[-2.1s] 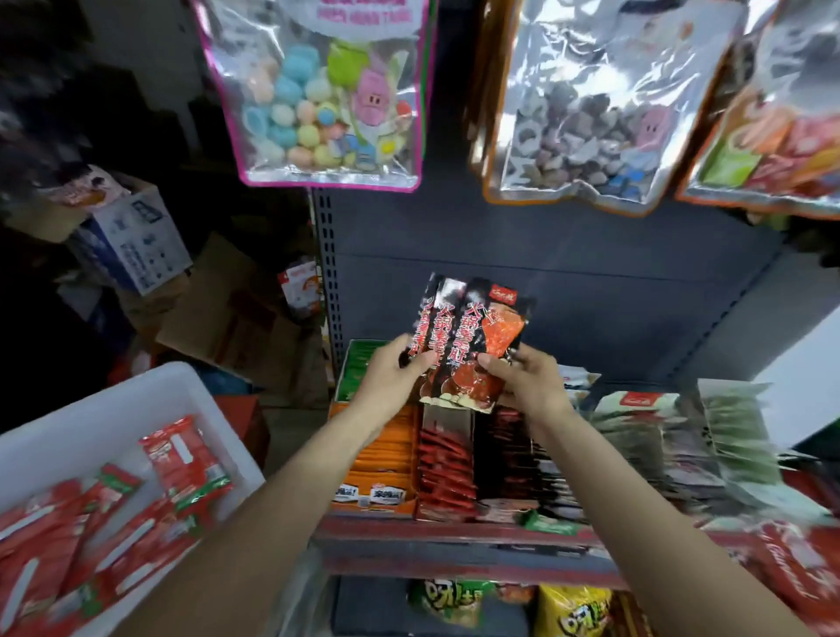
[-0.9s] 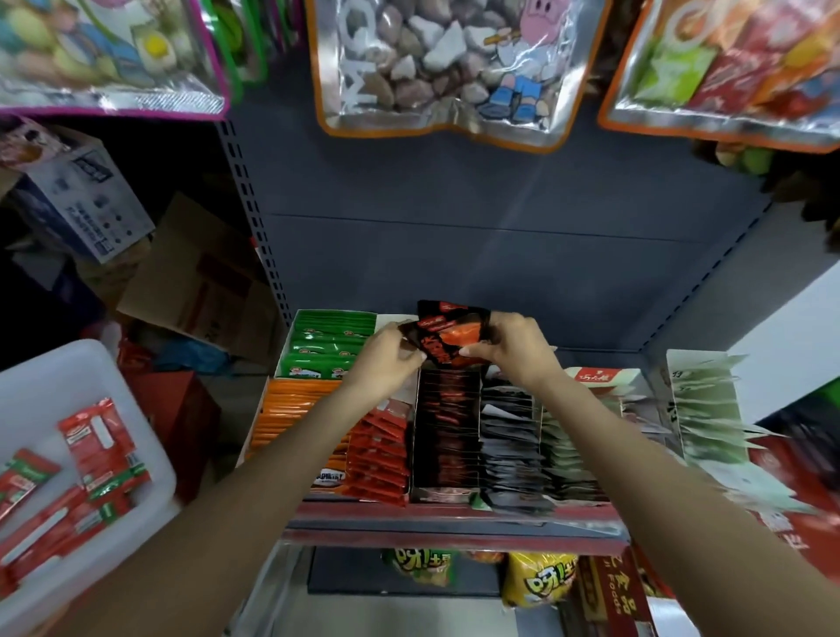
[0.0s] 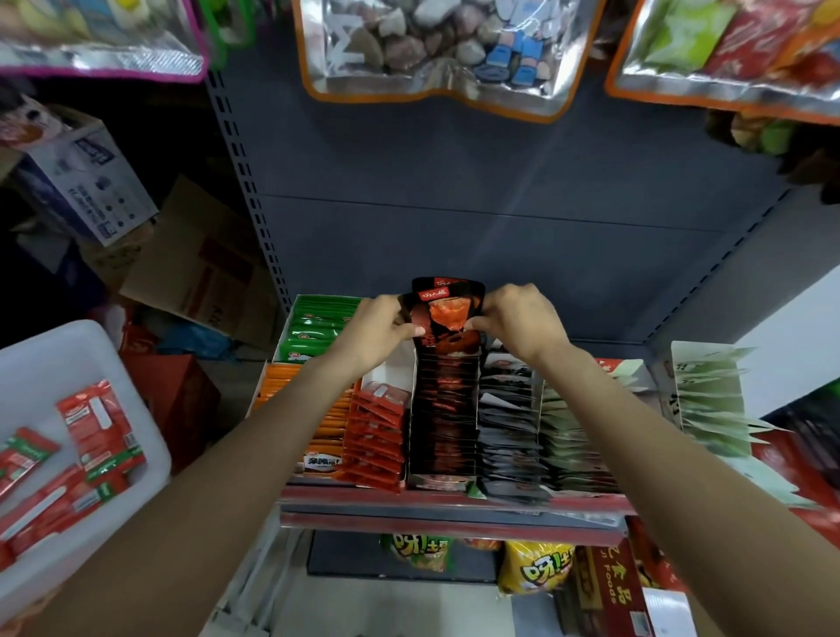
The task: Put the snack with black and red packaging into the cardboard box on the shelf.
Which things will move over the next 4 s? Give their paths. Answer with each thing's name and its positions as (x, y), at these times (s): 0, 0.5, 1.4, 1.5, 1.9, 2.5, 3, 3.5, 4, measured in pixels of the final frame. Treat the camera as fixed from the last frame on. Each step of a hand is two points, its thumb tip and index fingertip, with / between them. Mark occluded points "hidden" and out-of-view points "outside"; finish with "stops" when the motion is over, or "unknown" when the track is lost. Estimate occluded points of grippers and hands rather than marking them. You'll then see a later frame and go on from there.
black and red snack packets: (446, 310) (450, 336) stops
bunch of red snack packets: (101, 428) (101, 428) (101, 428) (101, 428) (101, 428) (93, 472) outside outside (108, 327)
left hand: (423, 329)/(416, 325) (433, 337)/(432, 302) (202, 365)/(214, 351) (78, 403)/(98, 394) outside outside outside outside (7, 383)/outside
right hand: (465, 318)/(479, 321) (462, 338)/(456, 316) (252, 360)/(242, 340) (159, 391)/(147, 371) (52, 525)/(42, 448) (50, 450)/(65, 442) outside outside (29, 348)/(41, 306)

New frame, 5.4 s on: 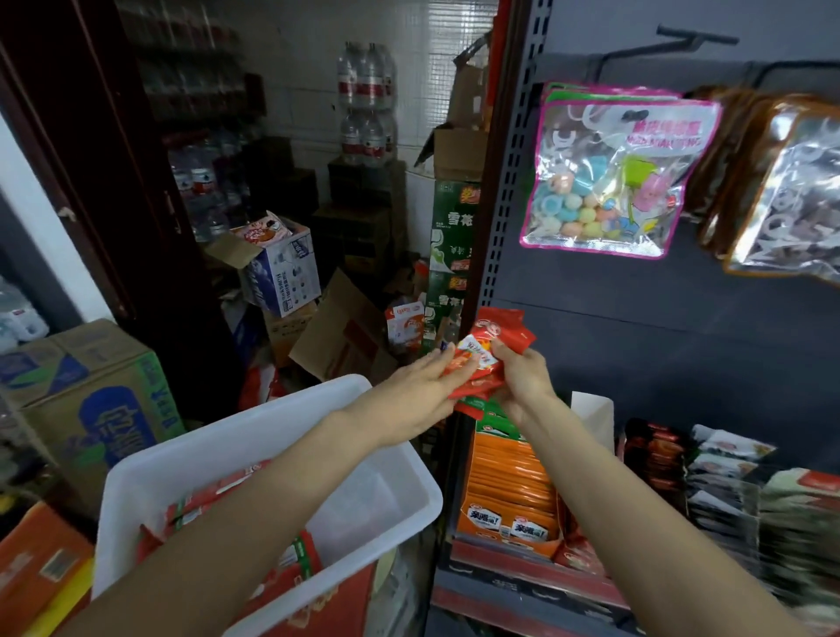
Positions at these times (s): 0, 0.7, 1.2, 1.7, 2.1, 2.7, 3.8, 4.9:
bunch of red snack packets: (488, 352) (517, 366) (601, 386) (616, 410) (589, 412) (605, 429) (589, 447) (589, 462)
bunch of red snack packets: (210, 499) (210, 499) (210, 499) (210, 499) (210, 499) (210, 499) (210, 499) (283, 517)
left hand: (459, 397)/(478, 351) (511, 352)/(490, 318) (609, 406)/(572, 378) (626, 434)/(604, 413) (611, 445)/(593, 423) (608, 461)/(592, 435) (580, 441)/(583, 414) (219, 519)/(223, 483)
right hand: (491, 343)/(483, 341) (533, 334)/(511, 335) (609, 370)/(592, 365) (619, 436)/(624, 413) (616, 434)/(612, 418) (627, 441)/(637, 408) (610, 452)/(611, 432) (255, 504)/(299, 448)

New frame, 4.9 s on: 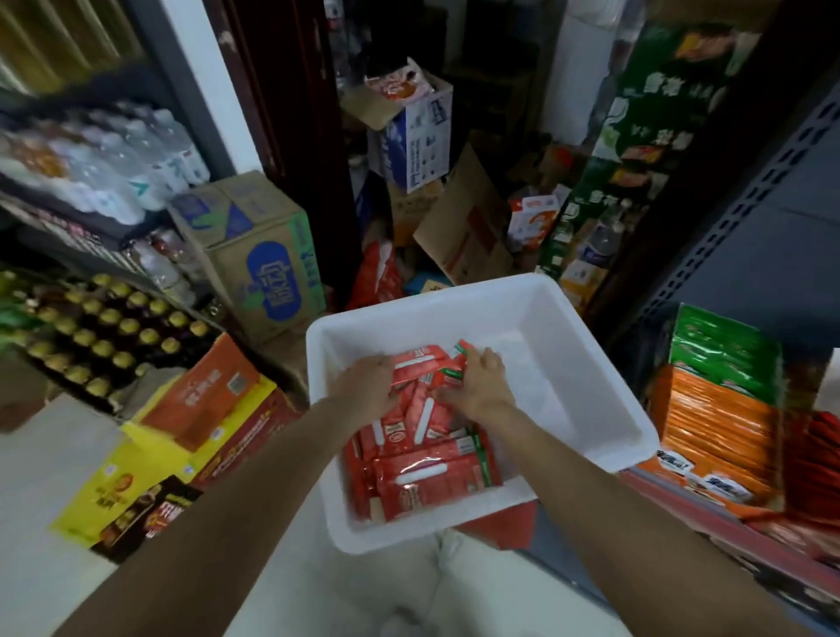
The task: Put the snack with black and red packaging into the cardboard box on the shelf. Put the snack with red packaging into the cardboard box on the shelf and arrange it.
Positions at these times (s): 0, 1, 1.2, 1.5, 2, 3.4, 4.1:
bunch of red snack packets: (424, 394) (503, 305) (519, 295) (538, 296) (632, 290) outside outside
left hand: (398, 393)/(396, 359) (498, 301)/(507, 295) (512, 305)/(514, 286) (511, 310)/(487, 287) (539, 250)/(539, 259) outside outside
right hand: (432, 387)/(471, 341) (492, 367)/(495, 300) (522, 315)/(519, 302) (542, 303)/(572, 284) (644, 300)/(647, 293) outside outside

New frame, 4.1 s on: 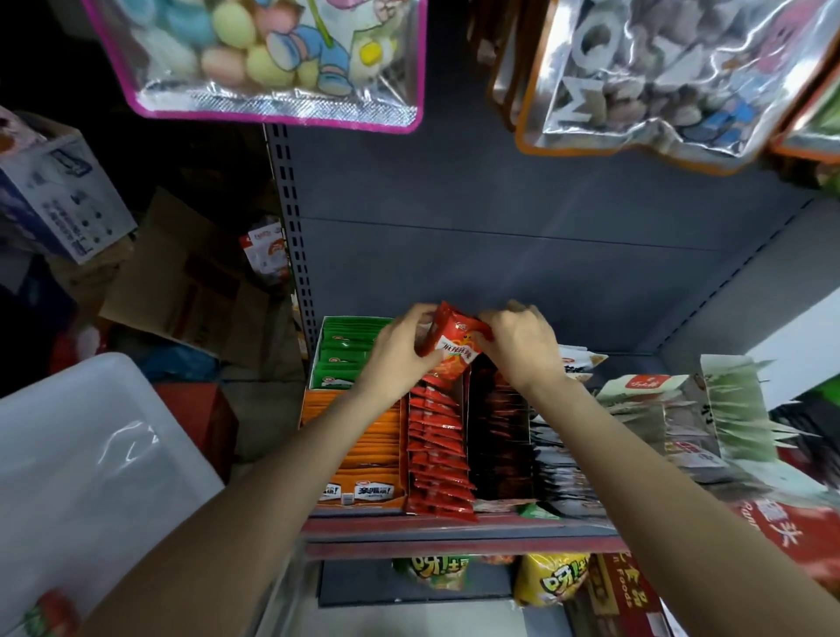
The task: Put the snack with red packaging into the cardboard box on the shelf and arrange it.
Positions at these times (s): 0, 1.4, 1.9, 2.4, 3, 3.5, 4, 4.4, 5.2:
bunch of red snack packets: (453, 344) (448, 354) (430, 355) stops
bunch of red snack packets: (47, 615) (47, 615) (47, 615) (47, 615) outside (86, 467) outside outside (224, 385)
left hand: (444, 350)/(436, 306) (450, 341)/(435, 322) (414, 362)/(420, 342) (86, 459)/(98, 445) outside outside outside outside (110, 396)/(127, 388)
right hand: (475, 325)/(478, 315) (483, 344)/(468, 337) (445, 357)/(443, 356) (163, 451)/(146, 427) outside/(20, 600) (39, 498)/(58, 488) outside outside (126, 445)/(140, 414)

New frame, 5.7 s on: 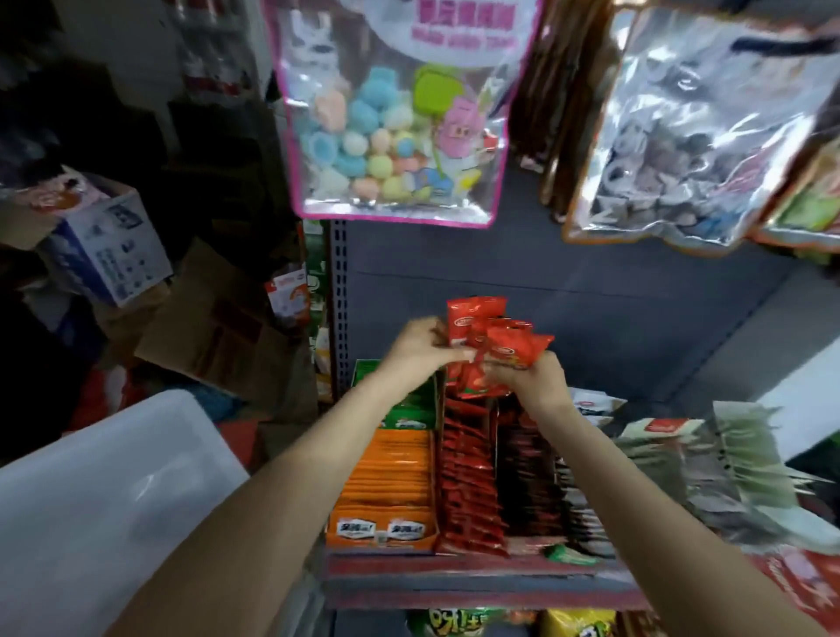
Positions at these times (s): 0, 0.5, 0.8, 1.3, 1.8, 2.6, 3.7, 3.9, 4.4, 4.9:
bunch of red snack packets: (488, 344) (469, 335) (475, 340) (469, 346) (473, 349) (465, 378) stops
left hand: (474, 353)/(466, 338) (457, 336)/(455, 326) (458, 345)/(463, 334) (452, 352)/(459, 343) (479, 362)/(467, 334) (461, 389)/(457, 362) (315, 413)/(322, 400) (82, 523)/(94, 495) outside outside
right hand: (475, 370)/(487, 360) (470, 359)/(480, 360) (469, 365)/(490, 358) (470, 361)/(482, 364) (467, 373)/(475, 366) (494, 381)/(483, 356) (355, 411)/(341, 397) (163, 510)/(150, 482) outside outside

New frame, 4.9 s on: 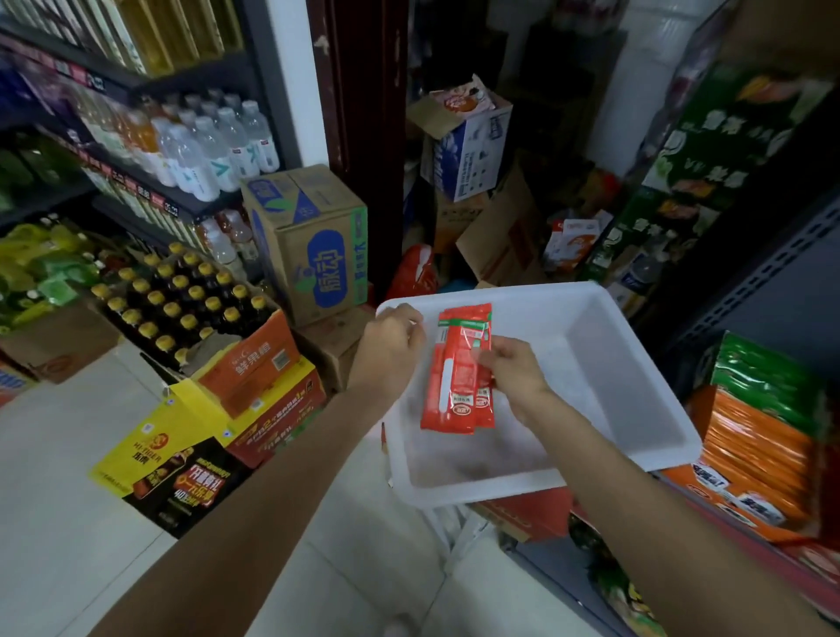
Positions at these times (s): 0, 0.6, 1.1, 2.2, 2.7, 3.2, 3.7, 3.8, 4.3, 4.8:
bunch of red snack packets: (459, 369) (719, 310) outside outside outside outside outside outside outside outside
left hand: (419, 317)/(416, 315) (703, 303)/(695, 285) outside outside outside outside outside outside outside outside
right hand: (473, 352)/(463, 351) (705, 314)/(745, 297) outside outside outside outside outside outside outside outside

